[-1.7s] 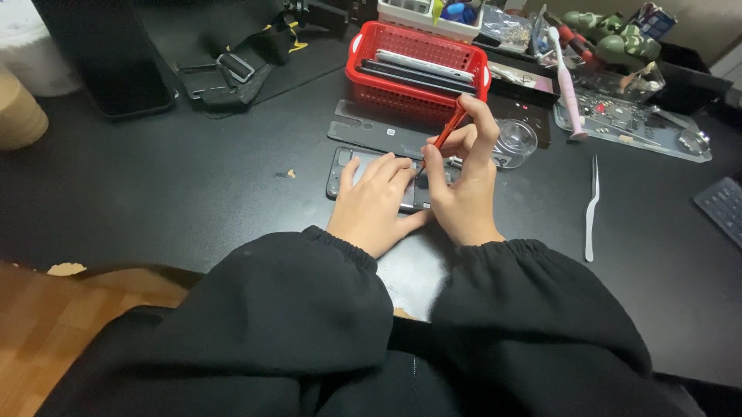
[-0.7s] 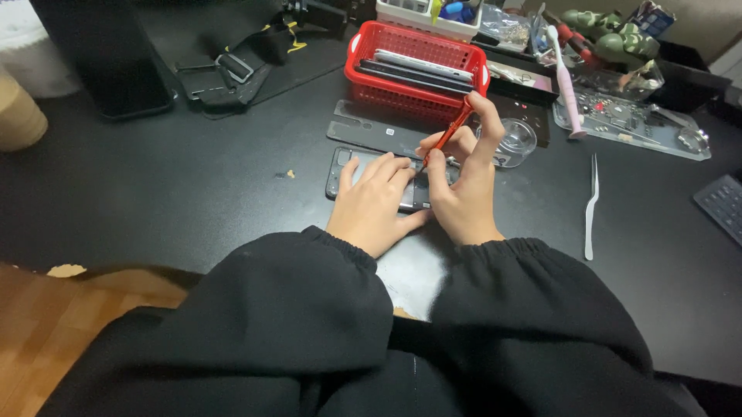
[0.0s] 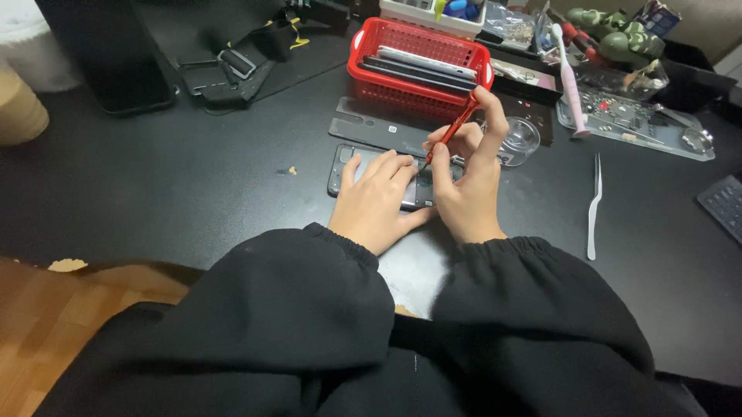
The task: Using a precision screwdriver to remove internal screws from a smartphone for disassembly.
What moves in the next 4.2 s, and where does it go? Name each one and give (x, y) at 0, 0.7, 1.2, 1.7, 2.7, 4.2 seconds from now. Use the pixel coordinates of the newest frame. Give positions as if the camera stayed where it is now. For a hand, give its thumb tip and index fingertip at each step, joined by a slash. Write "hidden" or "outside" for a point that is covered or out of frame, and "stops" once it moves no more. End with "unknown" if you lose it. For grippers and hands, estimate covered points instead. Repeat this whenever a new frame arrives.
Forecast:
red precision screwdriver: (453, 129) (452, 130) (448, 133) (453, 131) (529, 117) (584, 137)
right hand: (438, 144)/(485, 91) (434, 145)/(482, 91) (436, 145)/(477, 92) (436, 142)/(484, 94) (513, 116)/(595, 99) (596, 125)/(584, 121)

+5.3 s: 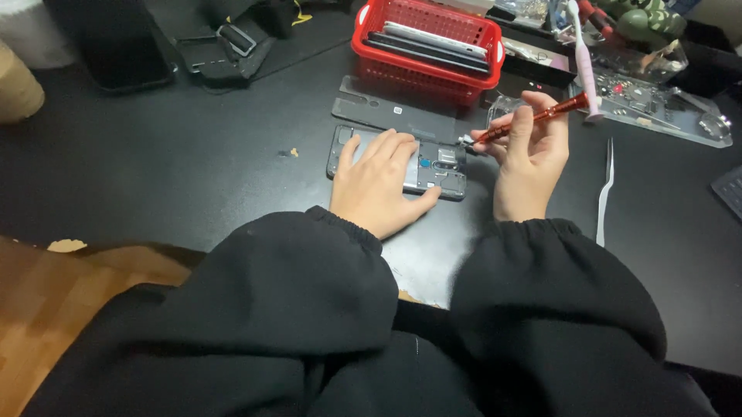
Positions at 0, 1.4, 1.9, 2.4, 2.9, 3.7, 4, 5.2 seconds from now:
red precision screwdriver: (527, 120) (486, 125) (462, 134) (462, 126) (471, 126) (467, 121) (472, 128) (466, 136)
right hand: (526, 108)/(528, 94) (471, 119)/(513, 95) (438, 138)/(488, 95) (448, 136)/(488, 86) (458, 137)/(496, 83) (456, 134)/(488, 79) (452, 138)/(497, 89) (440, 139)/(495, 97)

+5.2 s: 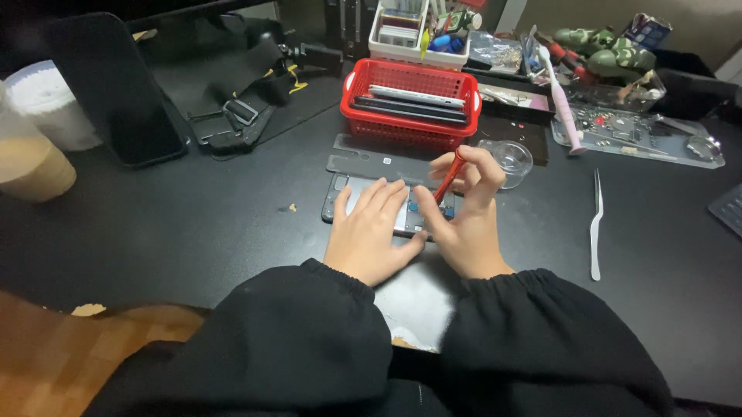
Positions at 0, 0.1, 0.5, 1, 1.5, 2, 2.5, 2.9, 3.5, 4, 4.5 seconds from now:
right hand: (423, 187)/(467, 148) (427, 186)/(471, 150) (432, 183)/(464, 143) (439, 187)/(466, 140) (422, 186)/(452, 144) (432, 185)/(458, 136) (426, 185)/(468, 141) (427, 187)/(449, 141) (426, 188)/(463, 141) (427, 186)/(454, 142) (439, 190)/(467, 141)

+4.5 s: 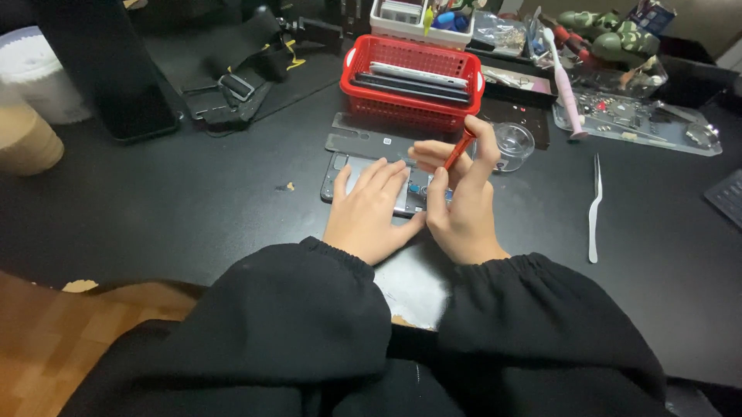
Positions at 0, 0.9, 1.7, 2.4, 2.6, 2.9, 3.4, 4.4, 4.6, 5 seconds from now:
left hand: (426, 216)/(406, 175) (424, 216)/(406, 175) (424, 215)/(406, 174) (423, 216)/(406, 174) (423, 217)/(405, 175) (426, 215)/(405, 173) (424, 214)/(406, 174) (413, 198)/(404, 176) stops
right hand: (440, 169)/(472, 118) (434, 167)/(464, 111) (431, 164)/(468, 118) (439, 168)/(479, 116) (431, 168)/(468, 124) (434, 167)/(469, 120) (442, 165)/(482, 114) (434, 174)/(475, 121) (428, 171)/(461, 129) (429, 167)/(457, 119)

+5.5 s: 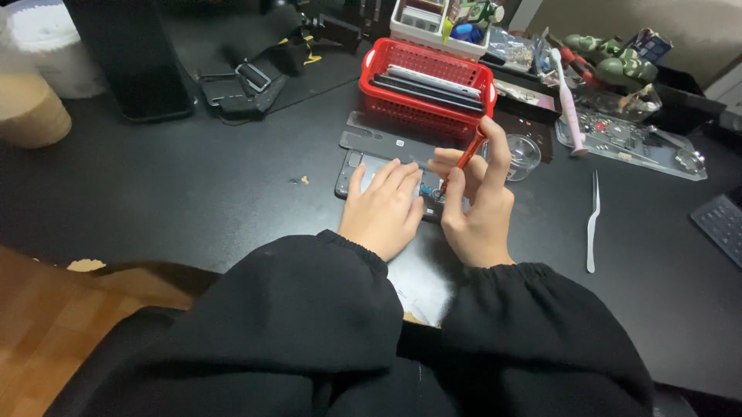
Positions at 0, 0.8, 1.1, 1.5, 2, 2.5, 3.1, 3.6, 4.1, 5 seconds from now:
red precision screwdriver: (463, 161) (462, 165) (475, 164) (490, 162) (482, 162) (472, 163) (474, 163) (484, 162) (481, 162) (477, 164)
right hand: (456, 167)/(492, 120) (449, 173)/(492, 124) (467, 170)/(513, 120) (479, 165)/(538, 123) (470, 166)/(521, 121) (454, 171)/(506, 123) (459, 168)/(511, 122) (473, 169)/(526, 121) (469, 170)/(517, 121) (463, 168)/(516, 125)

